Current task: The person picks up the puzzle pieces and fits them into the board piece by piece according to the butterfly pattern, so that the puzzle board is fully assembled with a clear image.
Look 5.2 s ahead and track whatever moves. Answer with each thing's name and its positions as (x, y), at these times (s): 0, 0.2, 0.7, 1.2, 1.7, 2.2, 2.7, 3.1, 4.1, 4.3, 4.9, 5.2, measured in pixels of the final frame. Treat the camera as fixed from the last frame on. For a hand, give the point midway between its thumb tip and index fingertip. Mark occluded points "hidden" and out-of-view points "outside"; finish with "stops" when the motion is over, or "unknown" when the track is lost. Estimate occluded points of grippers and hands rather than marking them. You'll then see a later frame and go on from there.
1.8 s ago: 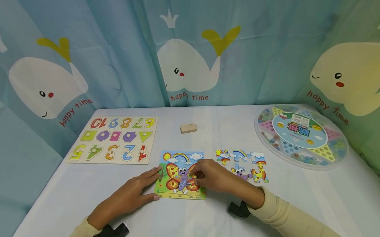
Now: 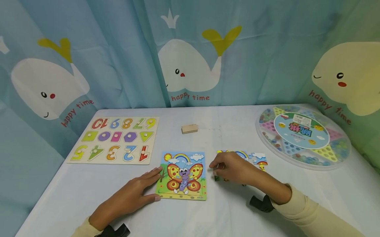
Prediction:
puzzle piece with green tree and wing: (218, 178) (218, 178) (221, 174) (221, 174) (221, 174) (220, 176) (219, 176) (218, 174) (196, 169) (191, 171) (174, 175) (174, 176)
right hand: (219, 171) (226, 170) (230, 170) (229, 173) (228, 173) (227, 174) (227, 174) (224, 169) (205, 163) (199, 164) (182, 171) (180, 171)

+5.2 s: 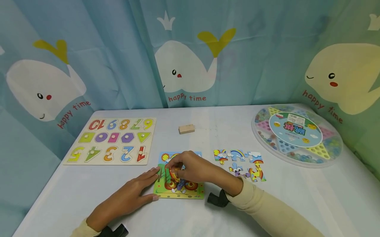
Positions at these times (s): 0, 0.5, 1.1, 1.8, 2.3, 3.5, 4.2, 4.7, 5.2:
right hand: (177, 171) (171, 168) (172, 167) (173, 169) (174, 170) (178, 162) (191, 158) (204, 162) (217, 165)

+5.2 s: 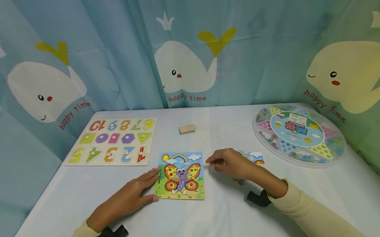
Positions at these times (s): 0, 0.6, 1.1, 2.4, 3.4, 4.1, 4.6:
puzzle piece with purple butterfly face: (240, 181) (240, 181) (240, 181) (239, 172) (235, 173) (229, 170) (222, 170)
right hand: (218, 166) (232, 166) (242, 167) (239, 172) (239, 171) (232, 167) (226, 164)

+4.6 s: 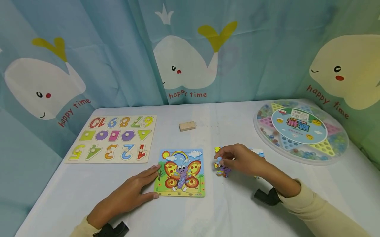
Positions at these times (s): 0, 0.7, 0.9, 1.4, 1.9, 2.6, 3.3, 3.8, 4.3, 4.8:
puzzle piece with purple butterfly face: (222, 169) (207, 168) (203, 166) (195, 166) (187, 169) (182, 170) stops
right hand: (226, 162) (212, 160) (209, 157) (202, 157) (192, 162) (186, 164) (184, 165) (186, 165) stops

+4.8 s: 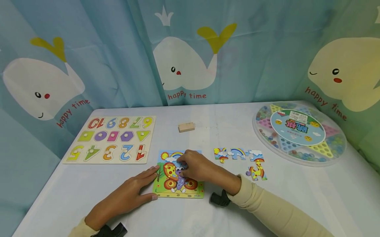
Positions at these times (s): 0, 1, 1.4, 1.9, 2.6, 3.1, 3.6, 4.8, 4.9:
right hand: (186, 168) (196, 163) (204, 161) (218, 162) (238, 167) (252, 166) (265, 167) (262, 174) (263, 173)

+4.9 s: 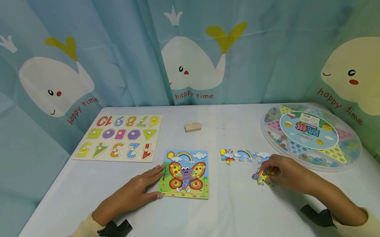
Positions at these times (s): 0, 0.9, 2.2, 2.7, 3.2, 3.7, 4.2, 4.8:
puzzle piece with yellow spotted wing: (264, 176) (256, 174) (232, 168) (220, 168) (206, 168) (199, 170) stops
right hand: (270, 177) (265, 171) (239, 164) (228, 165) (215, 164) (207, 166) (202, 169) (202, 169)

